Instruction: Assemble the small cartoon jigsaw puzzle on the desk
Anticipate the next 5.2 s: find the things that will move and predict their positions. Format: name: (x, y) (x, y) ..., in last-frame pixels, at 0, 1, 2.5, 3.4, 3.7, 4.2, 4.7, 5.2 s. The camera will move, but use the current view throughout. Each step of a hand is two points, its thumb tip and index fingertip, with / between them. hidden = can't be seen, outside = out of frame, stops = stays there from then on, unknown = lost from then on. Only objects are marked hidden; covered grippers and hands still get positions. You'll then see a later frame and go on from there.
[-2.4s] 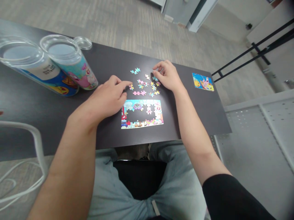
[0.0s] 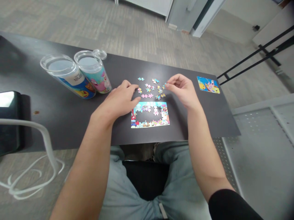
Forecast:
small light blue puzzle piece: (165, 85) (158, 108) hidden hidden hidden hidden hidden hidden
right hand: (162, 86)/(168, 83) (157, 108)/(160, 109) (165, 94)/(166, 88) (153, 90)/(154, 87) (152, 90)/(152, 87) (158, 87)/(156, 83) (163, 87)/(163, 84) (165, 87)/(163, 82)

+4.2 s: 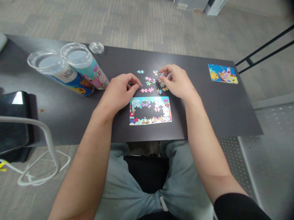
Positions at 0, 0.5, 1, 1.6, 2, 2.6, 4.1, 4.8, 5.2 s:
left hand: (137, 87)/(140, 87) (137, 86)/(136, 83) (136, 86)/(138, 86) (134, 87)/(137, 83) (138, 88)/(141, 84) (139, 89)/(144, 83) (149, 86)/(149, 86) (155, 82)/(148, 79) (161, 92)/(152, 82)
right hand: (160, 80)/(157, 75) (166, 79)/(166, 76) (168, 79)/(167, 73) (160, 81)/(154, 75) (152, 85)/(145, 81) (152, 84)/(146, 80) (149, 87)/(148, 86) (144, 77)/(153, 82) (146, 80)/(155, 84)

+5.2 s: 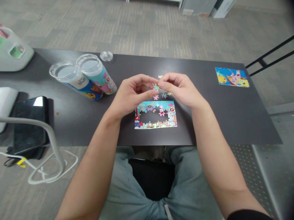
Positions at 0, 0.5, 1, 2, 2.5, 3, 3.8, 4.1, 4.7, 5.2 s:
green and yellow puzzle piece: (156, 87) (158, 90) (153, 96) (149, 115) (149, 117) (148, 118) (148, 116) stops
left hand: (166, 97)/(157, 87) (167, 98)/(154, 90) (160, 94)/(151, 91) (144, 98)/(143, 99) (144, 96)/(145, 97) (143, 101)/(144, 99) (143, 103)/(143, 102) (143, 103)/(142, 100) (143, 104)/(143, 101) (148, 113)/(146, 104)
right hand: (152, 85)/(160, 89) (155, 86)/(160, 88) (150, 98)/(156, 91) (153, 119)/(153, 116) (152, 119)/(154, 116) (149, 125)/(152, 117) (153, 118)/(154, 114) (152, 118)/(153, 116) (154, 117)/(152, 115) (152, 113)/(151, 115)

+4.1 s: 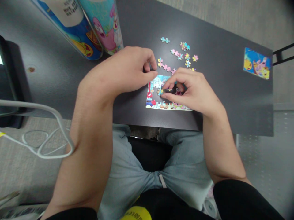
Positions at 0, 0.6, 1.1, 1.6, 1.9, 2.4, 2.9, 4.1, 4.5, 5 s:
joined pair of turquoise puzzle pieces: (165, 40) (165, 40) (165, 40) (165, 40) (165, 40) (165, 40) (165, 40) (158, 52) (162, 55) (172, 57)
left hand: (155, 76)/(154, 73) (154, 78)/(154, 74) (162, 90)/(159, 77) (159, 86)/(156, 75) (159, 88)/(153, 75) (163, 84)/(155, 77) (159, 78)/(153, 73) (149, 66)/(147, 63) (160, 51)/(155, 61) (174, 61)/(161, 69)
right hand: (163, 97)/(165, 94) (165, 96)/(164, 93) (165, 90)/(165, 92) (183, 66)/(189, 67) (205, 53)/(207, 57) (197, 51)/(193, 51) (164, 48)/(163, 39) (156, 57)/(159, 49) (165, 50)/(165, 48) (173, 59)/(173, 55)

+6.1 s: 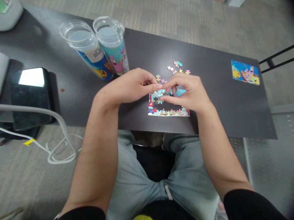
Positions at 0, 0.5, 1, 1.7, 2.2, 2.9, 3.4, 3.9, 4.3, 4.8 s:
joined pair of turquoise puzzle pieces: (159, 94) (160, 93) (158, 100) (158, 100) (157, 100) stops
pink and pale blue puzzle piece: (175, 71) (175, 71) (175, 71) (175, 71) (175, 71) (175, 71) (175, 71) (175, 71) (173, 71) (169, 80)
left hand: (167, 88)/(152, 95) (164, 84)/(149, 93) (160, 88)/(148, 91) (155, 97)/(148, 93) (153, 97)/(148, 93) (155, 99)/(148, 89) (155, 92)/(147, 88) stops
right hand: (158, 104)/(162, 93) (155, 105)/(162, 94) (155, 107)/(160, 99) (158, 103)/(155, 102) (157, 104)/(157, 101) (193, 65)/(194, 66) (177, 79)/(179, 74) (176, 78)/(177, 75) (175, 76)/(171, 73) (170, 83)/(169, 80)

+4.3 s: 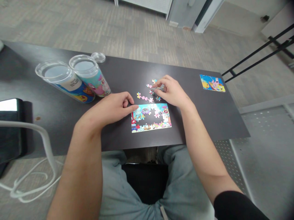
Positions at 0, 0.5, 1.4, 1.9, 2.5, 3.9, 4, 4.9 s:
pink and pale blue puzzle piece: (152, 89) (150, 97) (139, 126) (139, 124) (140, 125) (136, 125) stops
left hand: (138, 109)/(131, 107) (138, 108)/(131, 107) (139, 113)/(134, 108) (138, 111)/(134, 106) (139, 111)/(133, 107) (137, 98)/(139, 98) (140, 98)/(142, 96) (147, 99)/(140, 98)
right hand: (156, 93)/(152, 91) (153, 99)/(151, 96) (139, 129)/(142, 122) (142, 126)/(143, 121) (142, 121)/(141, 119) (159, 88)/(158, 87) (155, 90)/(154, 88) (164, 84)/(162, 83)

